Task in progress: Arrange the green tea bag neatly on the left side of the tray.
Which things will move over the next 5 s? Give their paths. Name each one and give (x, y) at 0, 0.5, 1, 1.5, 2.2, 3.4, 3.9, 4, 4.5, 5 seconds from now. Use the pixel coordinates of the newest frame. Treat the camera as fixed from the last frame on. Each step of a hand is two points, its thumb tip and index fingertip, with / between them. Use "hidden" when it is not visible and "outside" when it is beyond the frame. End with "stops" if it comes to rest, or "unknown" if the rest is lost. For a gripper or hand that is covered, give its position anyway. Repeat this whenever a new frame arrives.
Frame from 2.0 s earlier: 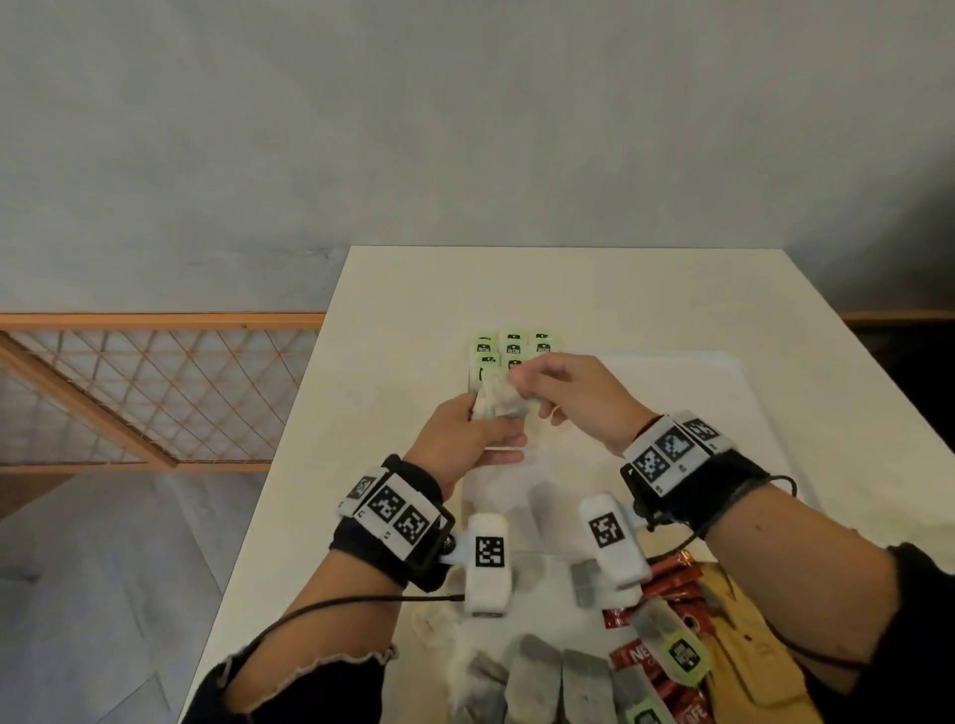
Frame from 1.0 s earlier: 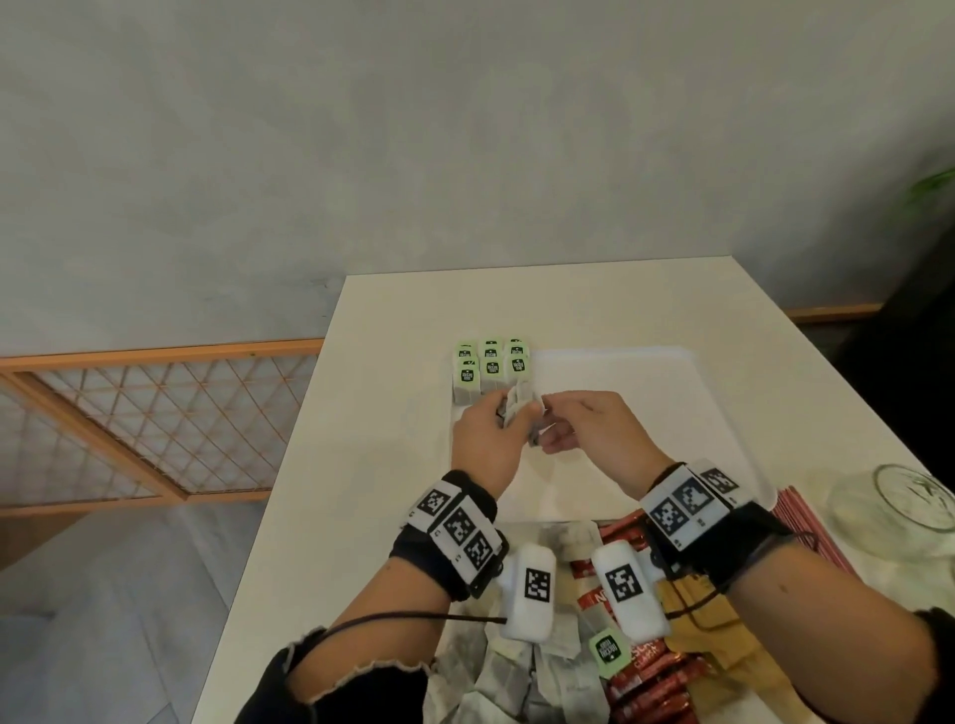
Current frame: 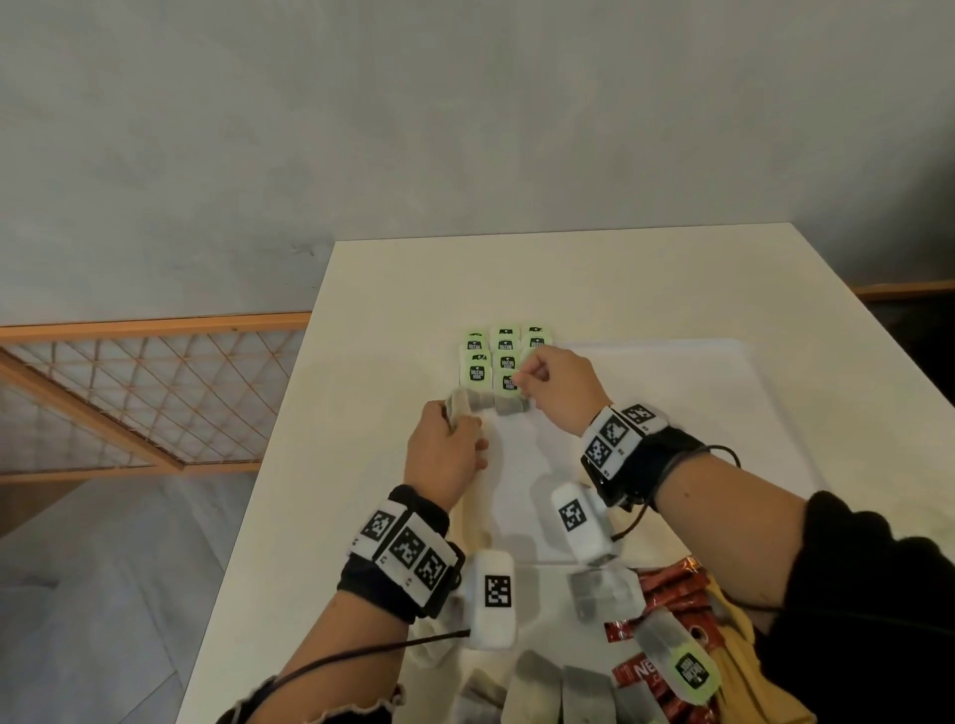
green-tag tea bag: hidden hidden (572, 434) (566, 439) (550, 401) (537, 373) stops
green-tag tea bag: hidden hidden hidden hidden hidden hidden (552, 446) (549, 440) (507, 446) (475, 404)
green-tag tea bag: (458, 405) (493, 414) (511, 424) (538, 442) (480, 410) (520, 434) (505, 449) (502, 452) (488, 466) (428, 417)
left hand: (466, 420)/(468, 415) (502, 417)/(501, 412) (538, 437)/(532, 429) (569, 446)/(573, 458) (496, 417)/(501, 408) (554, 445)/(539, 416) (565, 434)/(565, 425) (546, 434)/(563, 450) (499, 438)/(501, 446) (419, 396)/(430, 402)
right hand: (516, 374)/(524, 380) (509, 388)/(509, 384) (575, 415)/(593, 429) (590, 433)/(579, 442) (562, 389)/(566, 391) (526, 436)/(531, 432) (550, 409)/(572, 423) (553, 399)/(560, 422) (517, 434)/(524, 438) (484, 391)/(493, 400)

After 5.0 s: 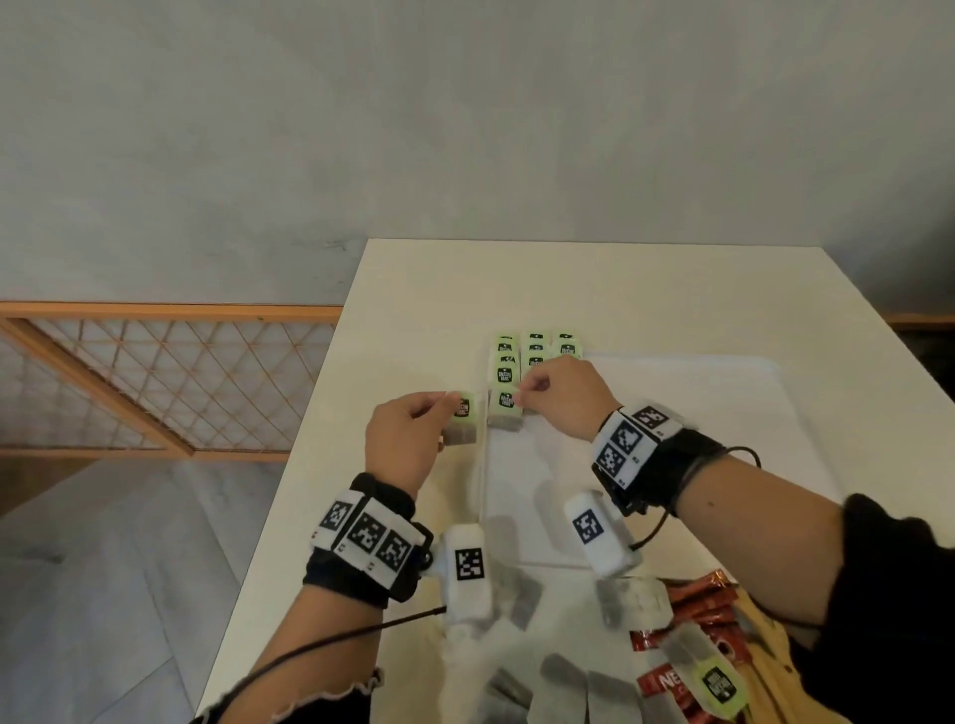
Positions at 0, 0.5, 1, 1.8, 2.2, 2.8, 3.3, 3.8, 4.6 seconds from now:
green-tag tea bag: (461, 415) (486, 407) (550, 410) (537, 394) stops
green-tag tea bag: hidden hidden hidden hidden hidden hidden (643, 704) (667, 709) (662, 671)
left hand: (454, 394)/(465, 400) (471, 388)/(478, 393) (525, 409)/(502, 392) (565, 466)/(559, 438) (540, 633)/(550, 623) (587, 676)/(562, 679) outside/(641, 693) outside/(580, 668) (615, 579)/(586, 576)
right hand: (516, 394)/(523, 403) (497, 380)/(499, 384) (556, 394)/(558, 399) (571, 448)/(579, 428) (605, 690)/(606, 662) (635, 701)/(675, 713) outside/(645, 686) (665, 710)/outside (659, 671)/(728, 695)

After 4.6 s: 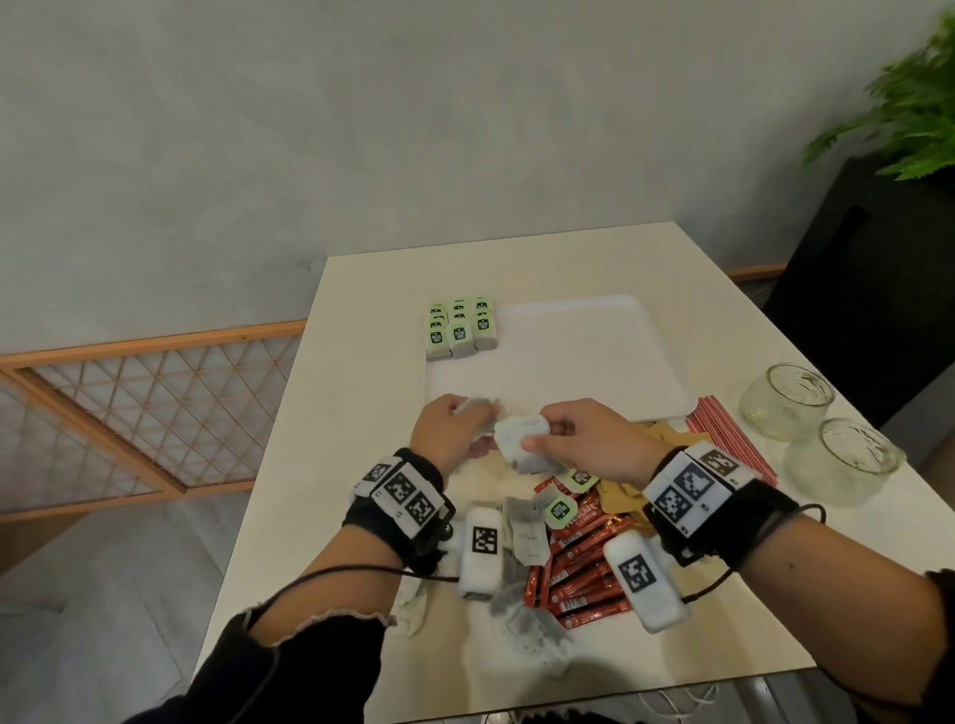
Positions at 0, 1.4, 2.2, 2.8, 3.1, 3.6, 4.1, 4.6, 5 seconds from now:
green-tag tea bag: hidden (513, 349) (482, 333) stops
green-tag tea bag: hidden hidden hidden (472, 340) (501, 350) (491, 352) (473, 371) (460, 342) (460, 337)
green-tag tea bag: (522, 440) (489, 354) (438, 341) (449, 331) (449, 335) (466, 350) (422, 351) (400, 344) (432, 345)
left hand: (496, 405)/(484, 413) (502, 354)/(503, 360) (438, 337)/(443, 339) (461, 329)/(466, 329) (454, 334)/(457, 339) (482, 348)/(482, 361) (427, 354)/(432, 352) (414, 346)/(421, 348) (445, 348)/(453, 352)
right hand: (520, 440)/(560, 445) (517, 343)/(526, 335) (484, 330)/(488, 326) (470, 344)/(479, 343) (499, 343)/(509, 349) (497, 338)/(489, 344) (478, 355)/(477, 355) (473, 327)/(462, 324) (454, 328)/(453, 330)

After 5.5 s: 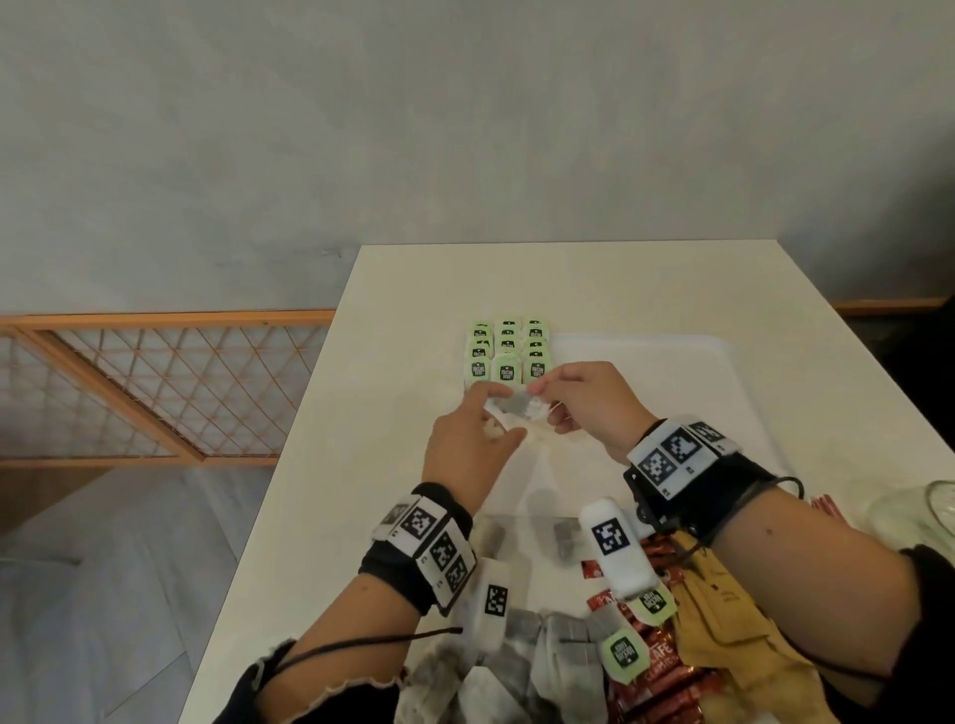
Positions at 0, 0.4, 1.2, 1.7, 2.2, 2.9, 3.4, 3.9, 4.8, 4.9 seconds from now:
green-tag tea bag: (515, 405) (512, 409) (481, 392) (481, 382) stops
green-tag tea bag: hidden hidden hidden hidden (527, 437) (528, 424) (548, 411) (538, 391) stops
green-tag tea bag: hidden hidden (450, 419) (470, 406) hidden hidden (498, 408) (490, 406) (512, 411) (512, 411)
left hand: (522, 426)/(512, 398) (511, 409)/(514, 420) (440, 393)/(446, 401) (450, 389)/(467, 384) (523, 430)/(518, 456) (529, 427)/(528, 451) (497, 395)/(497, 425) (483, 400)/(482, 391) (512, 412)/(500, 429) (494, 412)/(497, 408)
right hand: (547, 392)/(529, 393) (516, 403)/(516, 407) (493, 374)/(488, 377) (484, 393)/(491, 411) (540, 427)/(550, 436) (546, 417)/(546, 419) (552, 396)/(558, 401) (535, 358)/(548, 362) (516, 401)/(522, 400) (516, 403)/(526, 404)

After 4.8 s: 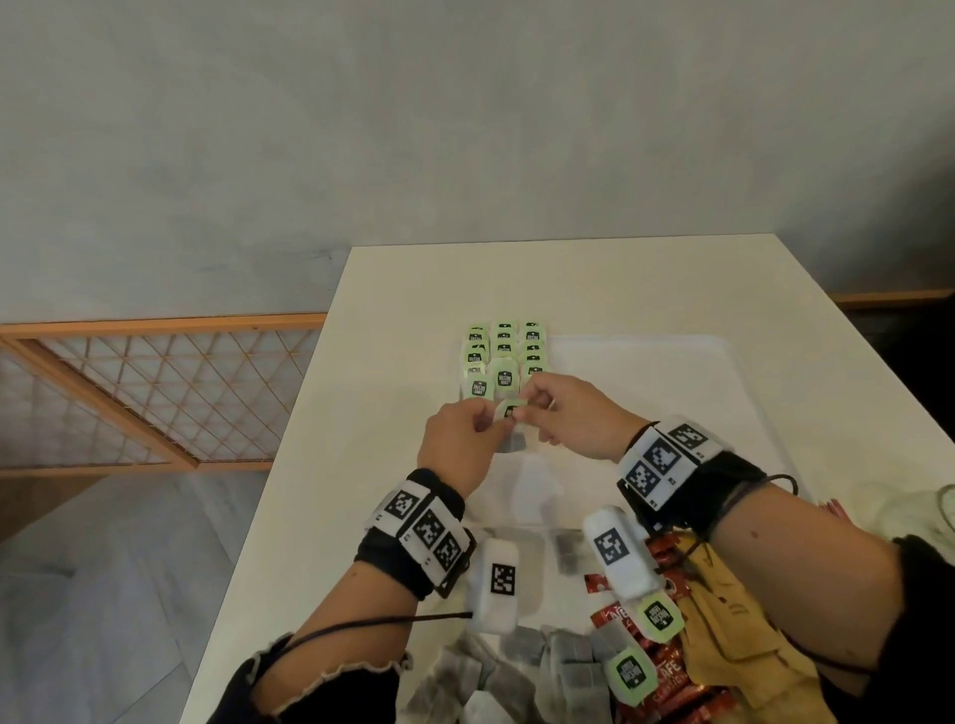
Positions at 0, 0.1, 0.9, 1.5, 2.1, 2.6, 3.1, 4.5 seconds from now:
green-tag tea bag: (510, 419) (509, 419) (505, 384) stops
green-tag tea bag: hidden hidden hidden hidden hidden (553, 634) (578, 541) (535, 472)
left hand: (510, 420)/(498, 439) (492, 421)/(495, 416) (491, 407)/(480, 396) (527, 639)/(530, 587) (538, 641)/(530, 606) (519, 564)/(498, 575) (561, 551)/(581, 533) (579, 506)/(572, 511)
right hand: (514, 409)/(520, 408) (514, 411)/(524, 412) (514, 381)/(534, 353) outside/(547, 611) (567, 719)/(536, 650) (576, 645)/(579, 626) (588, 515)/(594, 511) (605, 462)/(595, 473)

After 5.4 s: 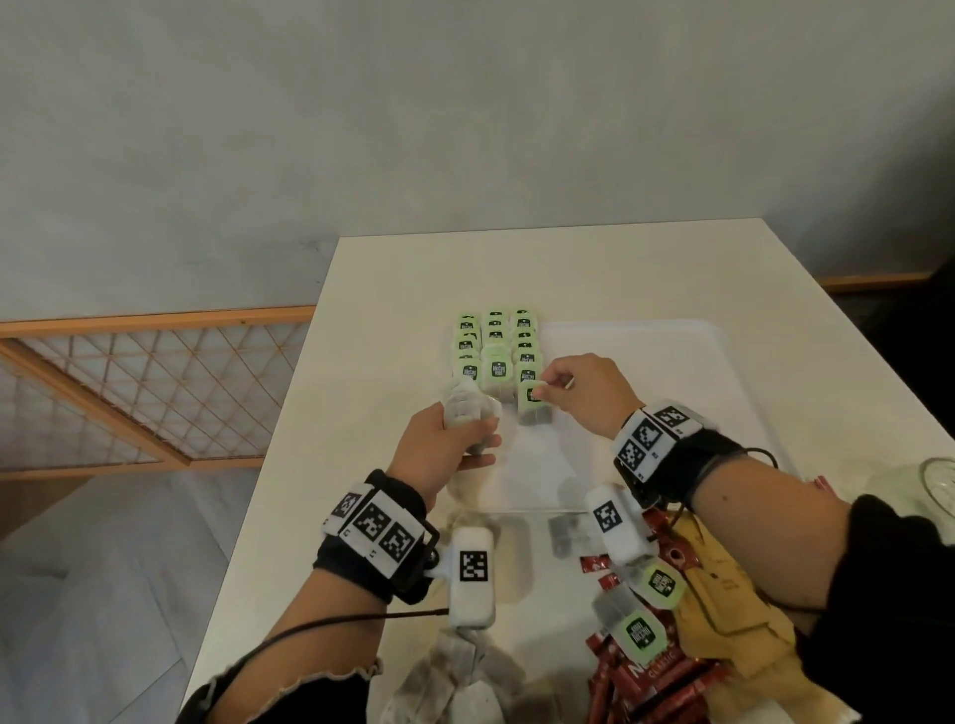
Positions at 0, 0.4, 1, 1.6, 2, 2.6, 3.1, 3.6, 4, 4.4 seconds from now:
green-tag tea bag: hidden hidden (528, 465) (547, 461) (537, 455) (499, 404) (497, 392) stops
green-tag tea bag: (467, 406) (475, 406) (493, 422) (499, 425) (503, 428) (452, 411) (470, 414) (509, 429) (498, 438) (474, 437)
left hand: (492, 422)/(490, 413) (500, 428)/(502, 417) (498, 427)/(505, 446) (557, 458)/(552, 481) (520, 440)/(500, 470) (458, 413)/(456, 433) (473, 413)/(480, 429) (502, 432)/(499, 418) (489, 430)/(493, 436) (441, 419)/(448, 419)
right hand: (534, 391)/(542, 393) (530, 375)/(533, 370) (549, 437)/(550, 444) (582, 433)/(559, 448) (550, 429)/(539, 422) (509, 387)/(509, 392) (499, 375)/(499, 370) (517, 407)/(533, 420) (506, 422)/(513, 420) (483, 428)/(504, 435)

